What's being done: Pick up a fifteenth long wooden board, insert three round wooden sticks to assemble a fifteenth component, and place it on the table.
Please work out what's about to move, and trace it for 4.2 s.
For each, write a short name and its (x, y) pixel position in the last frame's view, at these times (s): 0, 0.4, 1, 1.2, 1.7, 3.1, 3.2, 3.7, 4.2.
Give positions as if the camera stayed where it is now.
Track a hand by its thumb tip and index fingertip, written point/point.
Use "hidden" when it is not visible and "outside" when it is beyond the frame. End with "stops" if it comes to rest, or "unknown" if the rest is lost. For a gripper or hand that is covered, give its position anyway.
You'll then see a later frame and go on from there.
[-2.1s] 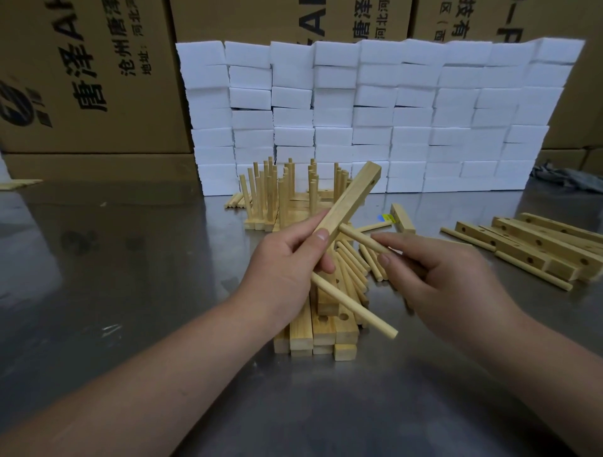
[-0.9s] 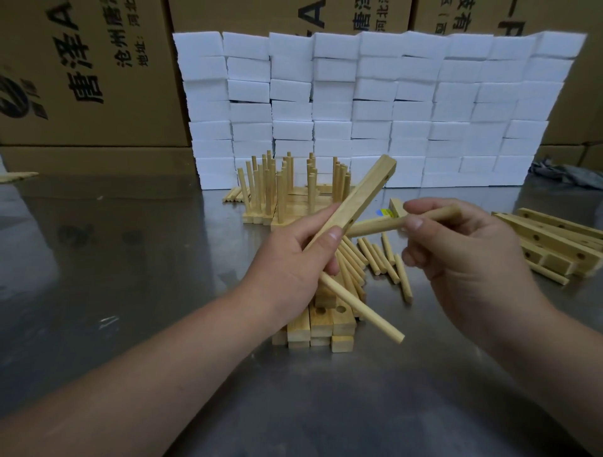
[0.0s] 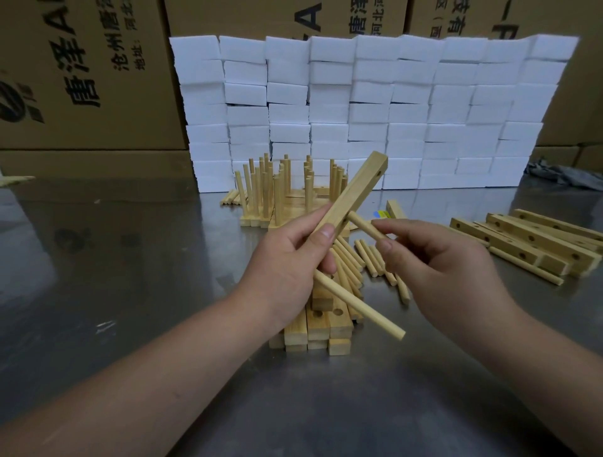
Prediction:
long wooden board with holes: (342, 209) (345, 209) (349, 211) (347, 214) (351, 216) (217, 246) (211, 244) (199, 234) (218, 235)
round wooden stick: (359, 304) (362, 307) (369, 310) (367, 311) (366, 316) (202, 207) (202, 207) (186, 209) (187, 217)
round wooden stick: (384, 240) (384, 244) (386, 246) (385, 249) (389, 253) (212, 206) (207, 203) (191, 201) (202, 206)
left hand: (329, 220)/(349, 194) (332, 224)/(351, 193) (343, 226)/(360, 194) (346, 229)/(359, 199) (349, 234)/(361, 201) (206, 242)/(217, 237) (201, 242)/(212, 236) (208, 240)/(197, 242) (204, 243)/(184, 232)
right hand: (376, 245)/(368, 236) (373, 250)/(358, 231) (373, 249)/(366, 240) (374, 252)/(361, 237) (373, 237)/(351, 251) (396, 221)/(371, 238) (395, 222)/(370, 240) (392, 228)/(367, 240) (388, 236)/(367, 243)

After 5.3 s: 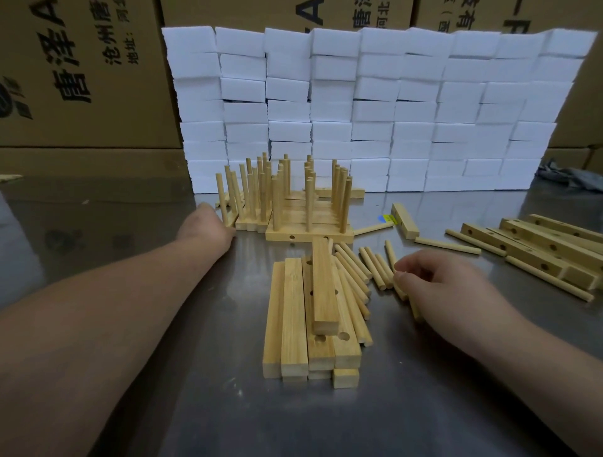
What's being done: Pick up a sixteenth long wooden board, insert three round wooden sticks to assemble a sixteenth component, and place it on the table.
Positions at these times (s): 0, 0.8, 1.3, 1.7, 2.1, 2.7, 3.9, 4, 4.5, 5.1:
long wooden board with holes: (324, 285) (324, 285) (324, 285) (324, 280) (306, 271) (326, 230) (331, 248) (331, 248) (335, 248) (339, 241)
round wooden stick: (413, 300) (408, 286) (410, 285) (411, 284) (414, 286) (390, 256) (414, 247) (414, 247) (414, 250) (413, 244)
left hand: (232, 225)/(211, 217) (217, 214)/(210, 210) (308, 240)/(301, 233) (350, 296)/(313, 232) (307, 272)/(303, 233) (301, 230)/(322, 209) (324, 243)/(336, 226) (323, 243)/(335, 226) (338, 253)/(340, 231) (337, 254)/(337, 221)
right hand: (392, 268)/(383, 265) (391, 281)/(383, 268) (405, 278)/(389, 269) (402, 280)/(401, 263) (414, 288)/(415, 276) (402, 259)/(363, 255) (415, 243)/(391, 236) (411, 243)/(390, 234) (399, 248)/(392, 242) (411, 230)/(383, 251)

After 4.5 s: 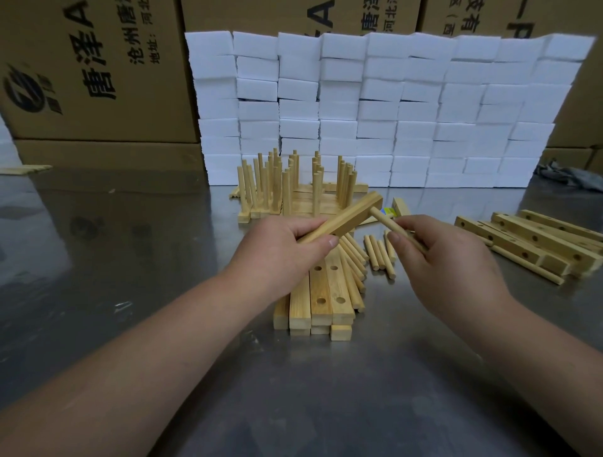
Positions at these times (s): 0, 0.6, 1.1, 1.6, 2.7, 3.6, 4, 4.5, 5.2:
long wooden board with holes: (334, 226) (338, 221) (332, 217) (311, 211) (311, 209) (315, 205) (318, 203) (320, 210) (322, 202)
round wooden stick: (401, 232) (400, 227) (401, 220) (367, 189) (369, 191) (377, 193) (380, 193) (386, 205) (389, 191)
round wooden stick: (387, 259) (387, 259) (387, 259) (387, 260) (353, 229) (354, 229) (355, 228) (357, 234) (361, 225)
left hand: (338, 234)/(339, 215) (337, 234)/(337, 207) (319, 232)/(334, 207) (300, 216)/(305, 197) (300, 218)/(309, 198) (304, 217)/(317, 196) (305, 208)/(314, 193) (310, 212)/(318, 200) (311, 210)/(321, 187)
right hand: (389, 230)/(384, 226) (399, 216)/(375, 233) (426, 202)/(395, 221) (375, 264)/(387, 265) (374, 236)/(352, 229) (373, 237)/(352, 226) (366, 236)/(351, 234) (371, 239)/(353, 231) (378, 224)/(358, 231)

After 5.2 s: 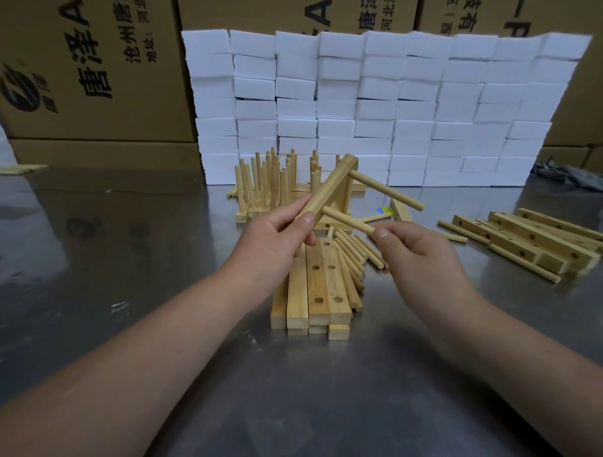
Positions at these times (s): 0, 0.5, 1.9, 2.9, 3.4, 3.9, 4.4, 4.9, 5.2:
long wooden board with holes: (319, 201) (317, 200) (333, 205) (342, 215) (344, 213) (318, 204) (338, 200) (347, 193) (333, 199)
round wooden stick: (386, 190) (382, 187) (404, 186) (419, 211) (422, 212) (377, 162) (409, 169) (422, 175) (403, 169)
round wooden stick: (358, 224) (357, 224) (380, 240) (379, 248) (380, 249) (345, 264) (359, 265) (360, 271) (354, 265)
left hand: (309, 209)/(318, 186) (306, 209)/(317, 188) (320, 212)/(331, 189) (336, 224)/(353, 200) (337, 217)/(352, 199) (304, 212)/(327, 214) (323, 210)/(341, 198) (332, 210)/(348, 186) (320, 210)/(341, 195)
right hand: (376, 223)/(355, 230) (367, 227)/(359, 227) (370, 234)/(346, 224) (360, 242)/(347, 220) (368, 227)/(348, 232) (336, 269)/(328, 275) (337, 262)/(321, 252) (344, 243)/(360, 300) (372, 211)/(340, 247)

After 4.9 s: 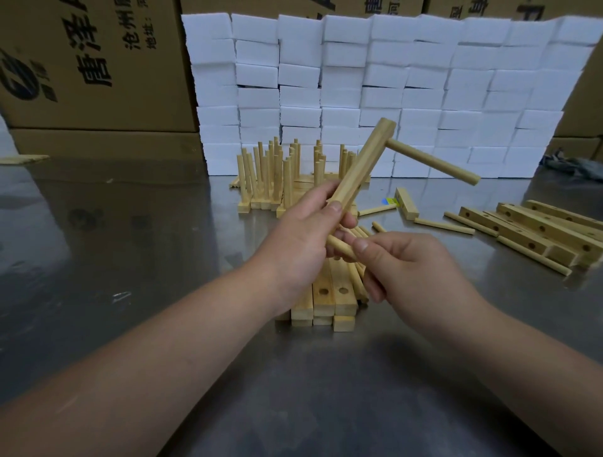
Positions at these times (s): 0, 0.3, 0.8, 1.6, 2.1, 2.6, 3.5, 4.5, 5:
long wooden board with holes: (353, 181) (339, 188) (306, 184) (311, 184) (307, 184) (324, 193) (340, 200) (328, 188) (225, 218)
round wooden stick: (433, 162) (413, 156) (355, 127) (370, 148) (367, 154) (391, 173) (421, 197) (404, 179) (233, 167)
round wooden stick: (367, 262) (362, 255) (339, 222) (340, 242) (335, 245) (341, 260) (346, 284) (339, 272) (227, 195)
round wooden stick: hidden hidden (387, 237) (393, 250) (404, 230) (369, 218) (384, 232) (373, 215) (232, 181)
left hand: (338, 199)/(354, 174) (326, 200)/(348, 184) (287, 194)/(299, 185) (295, 195)/(313, 187) (292, 193)/(309, 186) (307, 199)/(329, 185) (335, 196)/(354, 194) (326, 191)/(324, 191) (220, 216)/(222, 218)
right hand: (350, 233)/(366, 291) (381, 200)/(346, 237) (397, 241)/(385, 223) (404, 255)/(389, 251) (413, 228)/(398, 214) (390, 221)/(368, 207) (375, 233)/(370, 234) (396, 198)/(375, 215) (395, 215)/(374, 219)

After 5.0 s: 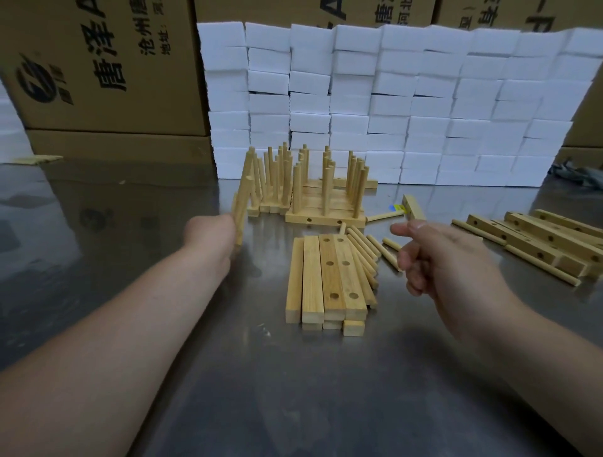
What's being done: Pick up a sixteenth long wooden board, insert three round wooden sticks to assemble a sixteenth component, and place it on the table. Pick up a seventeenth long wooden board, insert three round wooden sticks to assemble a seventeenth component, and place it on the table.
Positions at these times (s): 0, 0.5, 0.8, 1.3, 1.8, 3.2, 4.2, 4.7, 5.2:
long wooden board with holes: (237, 221) (230, 238) (218, 230) (234, 217) (243, 205) (244, 210) stops
round wooden stick: (247, 172) (222, 191) (217, 188) (241, 181) (241, 172) (247, 177) stops
round wooden stick: (240, 200) (229, 205) (212, 201) (218, 195) (222, 187) (243, 188) stops
round wooden stick: (244, 186) (225, 199) (214, 194) (231, 186) (233, 179) (245, 183) stops
long wooden board with holes: (312, 278) (312, 278) (312, 278) (312, 278) (312, 278) (312, 280) (301, 277) (301, 267) (294, 245)
round wooden stick: (404, 252) (404, 252) (405, 253) (407, 254) (408, 255) (407, 225) (357, 252) (359, 250) (366, 234)
left hand: (231, 219)/(233, 221) (214, 224)/(226, 215) (229, 233)/(224, 236) (218, 228)/(204, 216) (241, 208)/(230, 212) (332, 249)/(322, 238) (328, 253)/(326, 254) (299, 240)/(298, 253) (297, 208)/(321, 216)
right hand: (405, 222)/(385, 226) (394, 233)/(375, 237) (393, 236)/(374, 239) (397, 237)/(381, 241) (417, 244)/(418, 225) (420, 226)/(414, 227) (372, 254)/(354, 244) (374, 254)/(356, 241) (384, 245)/(368, 239)

